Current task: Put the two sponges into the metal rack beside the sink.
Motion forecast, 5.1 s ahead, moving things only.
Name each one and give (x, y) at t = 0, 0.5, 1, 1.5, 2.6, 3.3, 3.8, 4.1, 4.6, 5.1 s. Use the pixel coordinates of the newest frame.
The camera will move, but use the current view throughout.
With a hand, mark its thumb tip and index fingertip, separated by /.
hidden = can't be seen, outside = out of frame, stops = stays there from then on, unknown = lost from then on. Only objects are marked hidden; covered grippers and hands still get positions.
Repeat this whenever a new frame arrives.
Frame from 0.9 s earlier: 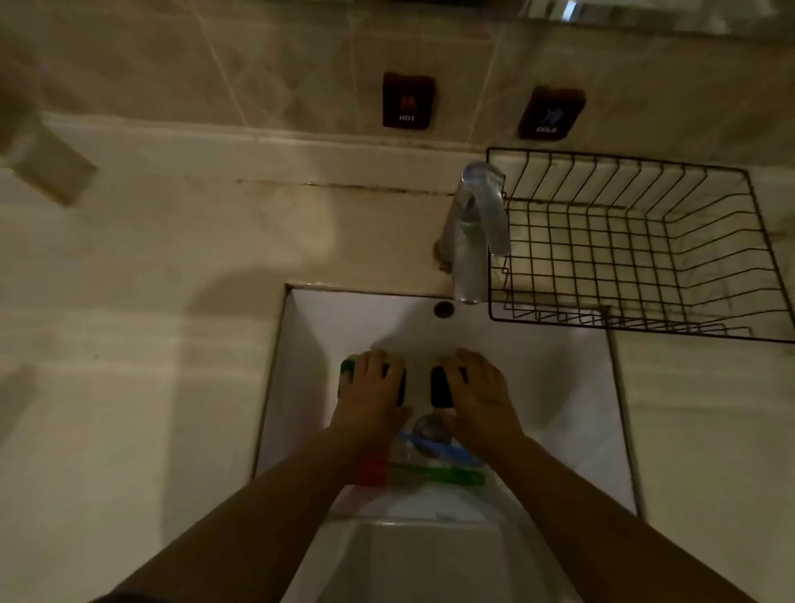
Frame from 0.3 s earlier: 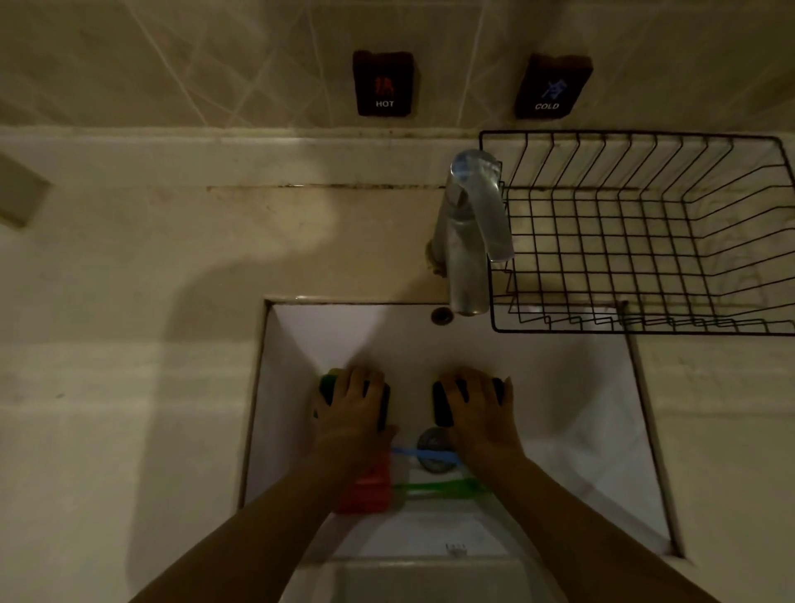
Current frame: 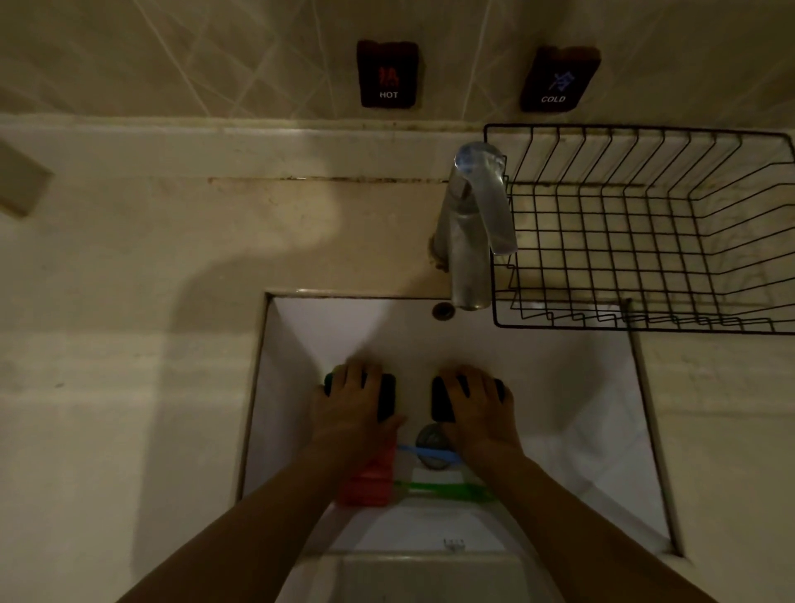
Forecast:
green and yellow sponge: (360, 395) (377, 389) (427, 392) (566, 330) (549, 215) stops
green and yellow sponge: (467, 399) (467, 396) (539, 405) (685, 325) (637, 213) (630, 207) (632, 205) (638, 204) (640, 211) (640, 211)
left hand: (402, 414)/(376, 361) (411, 414)/(386, 353) (464, 434)/(442, 352) (619, 366)/(585, 276) (576, 241)/(559, 187) (565, 230)/(565, 181) (578, 225)/(561, 175) (582, 234)/(572, 170) (623, 264)/(613, 222) (493, 447)/(472, 399)
right hand: (441, 421)/(446, 375) (441, 425)/(451, 365) (507, 438)/(530, 361) (653, 350)/(670, 267) (610, 240)/(627, 195) (610, 237)/(628, 193) (618, 230)/(627, 189) (611, 232)/(626, 188) (660, 258)/(659, 231) (533, 422)/(542, 380)

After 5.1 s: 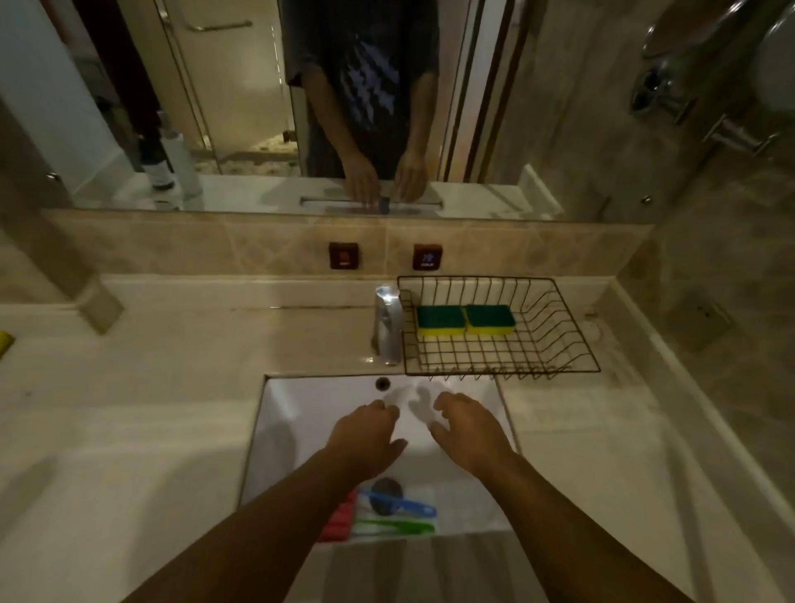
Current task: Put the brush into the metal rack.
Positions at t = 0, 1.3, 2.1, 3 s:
blue-handled brush with red sponge head: (376, 496) (372, 493) (372, 493) (444, 396)
green-handled brush with red sponge head: (373, 523) (372, 522) (372, 527) (446, 441)
left hand: (408, 436)/(396, 415) (352, 514)/(358, 489) (349, 529)/(352, 496) (415, 433)/(415, 432)
right hand: (428, 419)/(433, 398) (402, 496)/(403, 487) (393, 493)/(394, 493) (479, 401)/(471, 403)

